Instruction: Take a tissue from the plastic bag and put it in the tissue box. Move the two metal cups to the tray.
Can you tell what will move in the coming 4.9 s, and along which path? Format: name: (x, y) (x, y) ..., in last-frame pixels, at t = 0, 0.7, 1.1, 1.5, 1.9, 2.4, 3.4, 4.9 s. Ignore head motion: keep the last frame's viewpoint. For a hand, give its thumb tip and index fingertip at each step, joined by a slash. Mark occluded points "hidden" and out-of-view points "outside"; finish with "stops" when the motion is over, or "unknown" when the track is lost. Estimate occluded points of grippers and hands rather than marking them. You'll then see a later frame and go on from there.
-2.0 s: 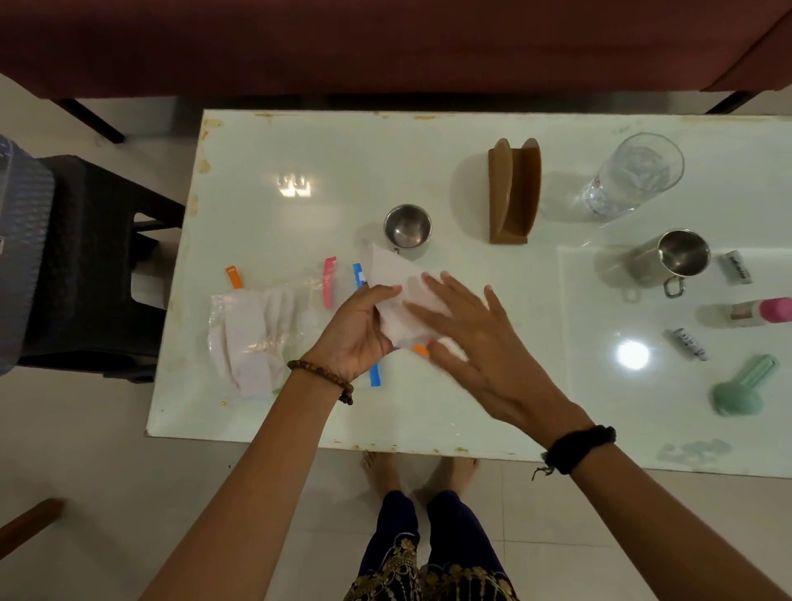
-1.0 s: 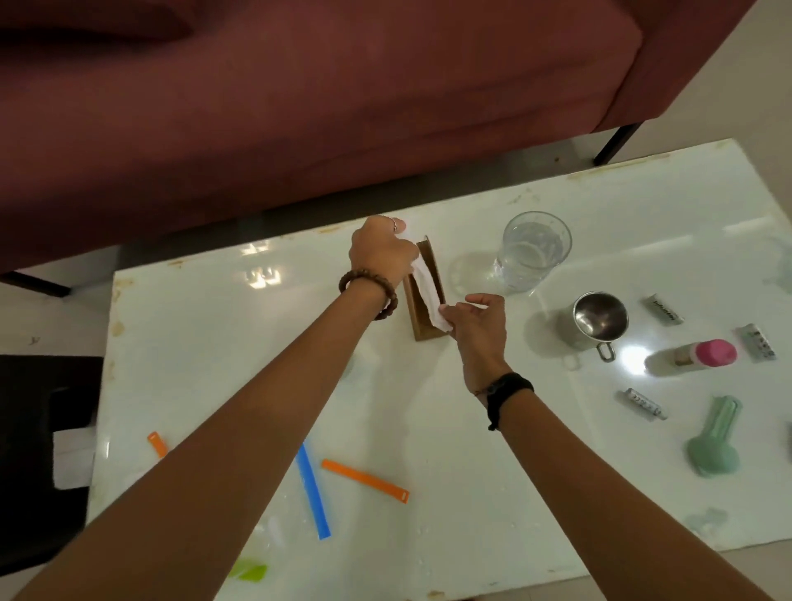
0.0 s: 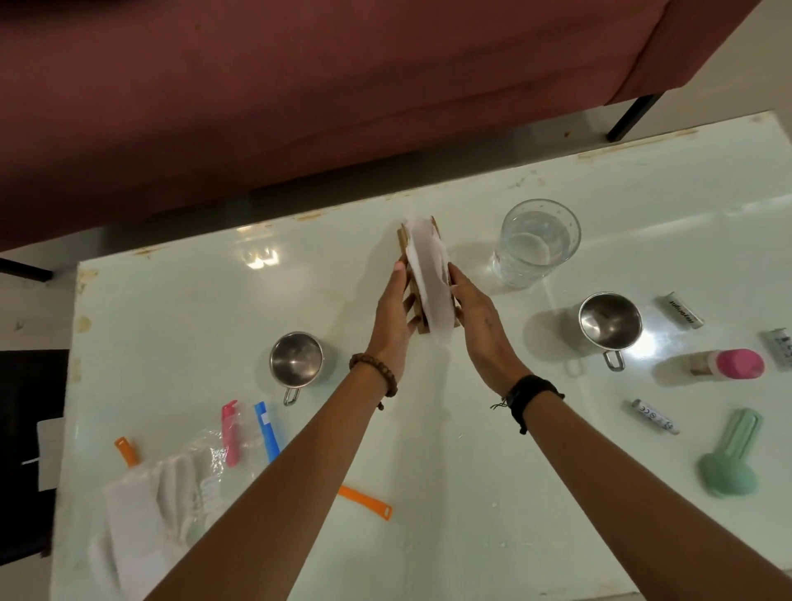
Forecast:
small metal cup: (297, 359) (297, 359) (296, 360) (384, 384) (437, 388) (210, 444) outside outside
small metal cup: (608, 323) (608, 323) (608, 323) (608, 323) (606, 322) (348, 403) outside outside
left hand: (400, 264)/(412, 255) (356, 376)/(352, 365) (305, 376)/(312, 383) (403, 392)/(417, 410) (455, 396)/(469, 421) (243, 457)/(264, 477) outside (170, 511)/(162, 451)
right hand: (453, 281)/(441, 258) (437, 350)/(449, 316) (456, 414)/(463, 388) (599, 381)/(617, 388) (607, 335)/(597, 365) (346, 437)/(346, 477) outside (186, 457)/(161, 458)

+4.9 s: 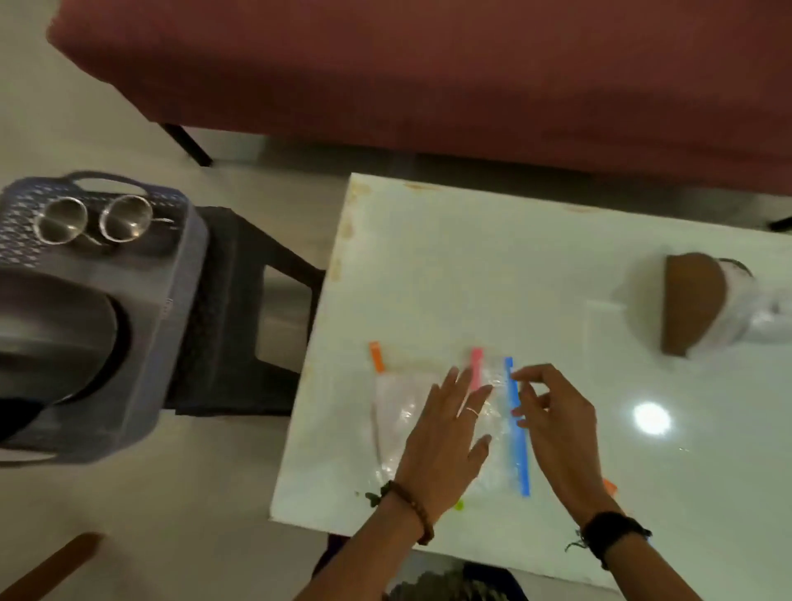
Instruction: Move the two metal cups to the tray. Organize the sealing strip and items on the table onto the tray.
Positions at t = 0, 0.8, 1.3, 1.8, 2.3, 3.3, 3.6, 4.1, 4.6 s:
clear zip bag of tissues with blue seal: (445, 427) (439, 431) (408, 457) (369, 387) (320, 353) (55, 203) (74, 196) (57, 216) (57, 216)
left hand: (489, 424)/(488, 372) (506, 384)/(500, 345) (433, 382)/(444, 399) (300, 325)/(307, 347) (156, 312)/(177, 292) (139, 288)/(67, 258) (135, 284)/(69, 251) (151, 316)/(129, 277) (368, 434)/(394, 404)
right hand: (524, 385)/(510, 379) (513, 469)/(516, 471) (447, 408)/(447, 404) (437, 514)/(444, 520) (366, 410)/(338, 398) (97, 245)/(89, 239) (112, 243)/(129, 241) (172, 276)/(154, 272) (487, 461)/(478, 454)

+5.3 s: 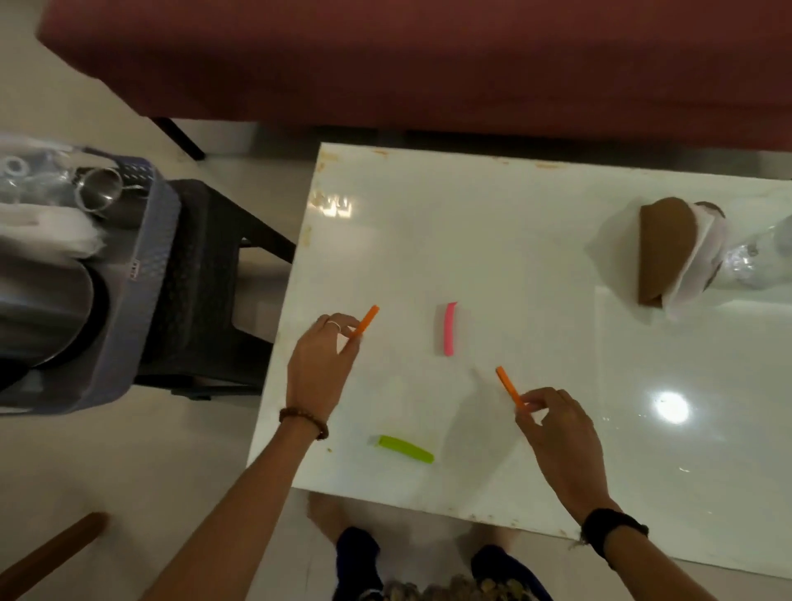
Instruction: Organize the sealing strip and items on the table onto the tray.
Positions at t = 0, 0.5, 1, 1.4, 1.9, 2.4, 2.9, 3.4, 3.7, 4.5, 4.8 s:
orange sealing clip: (364, 323) (47, 309) (96, 299) (107, 310) stops
orange sealing clip: (511, 389) (91, 323) stops
pink sealing clip: (449, 328) (449, 328) (449, 328) (449, 328) (448, 327) (159, 319) (87, 298) (99, 290) stops
lime green sealing clip: (406, 449) (406, 449) (406, 449) (406, 449) (409, 421) (117, 318) (86, 305) (69, 301) stops
left hand: (355, 335)/(357, 328) (8, 327)/(8, 322) (77, 316)/(83, 308) (341, 383)/(350, 368) (399, 417)/(406, 407) (113, 325)/(109, 313) (90, 308)/(102, 324) (118, 309)/(121, 310) (399, 351)/(408, 347) outside outside
right hand: (521, 409)/(519, 404) (63, 314)/(63, 304) (75, 292)/(85, 292) (390, 320)/(388, 321) (450, 339)/(454, 338) (154, 332)/(152, 324) (80, 290)/(86, 277) (160, 294)/(157, 293) (424, 329)/(421, 327) outside outside

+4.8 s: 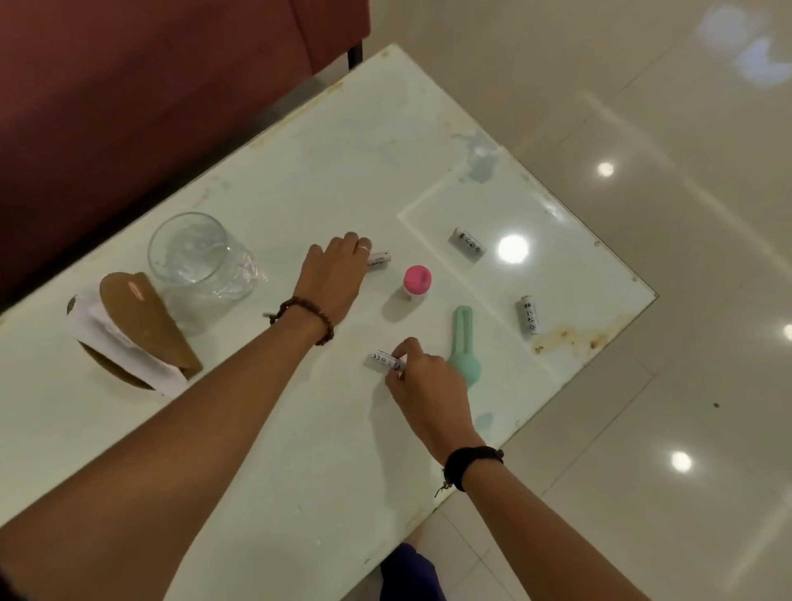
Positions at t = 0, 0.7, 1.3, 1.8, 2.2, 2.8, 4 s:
white AA battery: (376, 260) outside outside outside outside stops
white AA battery: (387, 361) outside outside outside outside stops
white AA battery: (469, 242) (469, 242) (469, 242) (469, 242) (469, 242) (469, 242) (400, 231)
white AA battery: (528, 313) (528, 313) (528, 313) (528, 313) (528, 313) (528, 313) (414, 320)
left hand: (348, 259)/(360, 243) outside outside outside outside (125, 498)/(137, 481) (411, 235)/(412, 218)
right hand: (397, 362)/(397, 355) outside outside outside outside (138, 476)/(141, 463) (407, 304)/(411, 283)

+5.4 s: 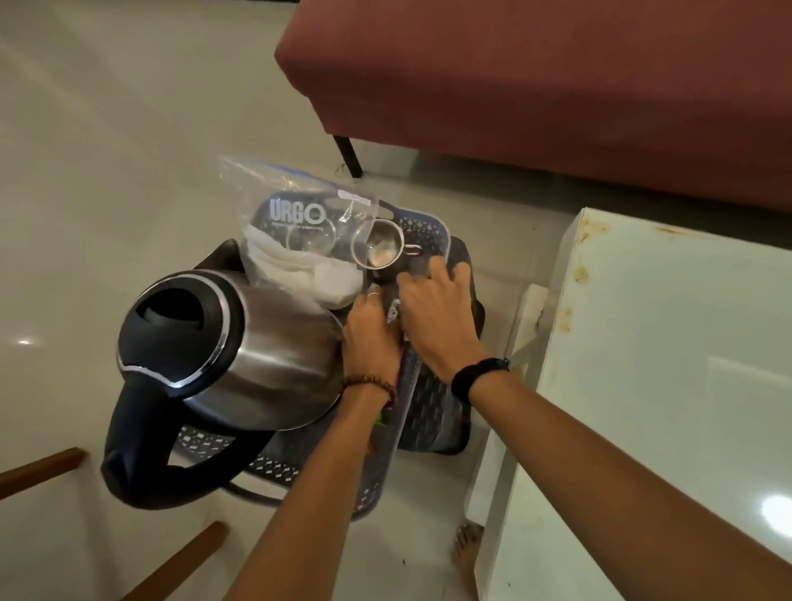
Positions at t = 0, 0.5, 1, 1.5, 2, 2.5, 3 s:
small bottle with pink cap: outside outside outside outside outside (592, 382) (382, 343)
mint green plastic scoop: outside outside outside outside outside (693, 391) (402, 304)
left hand: (395, 305)/(395, 301) outside outside outside outside (632, 409)/(621, 363) (387, 341)/(384, 327)
right hand: (413, 291)/(407, 290) outside outside outside outside (671, 452)/(695, 404) (390, 326)/(393, 301)

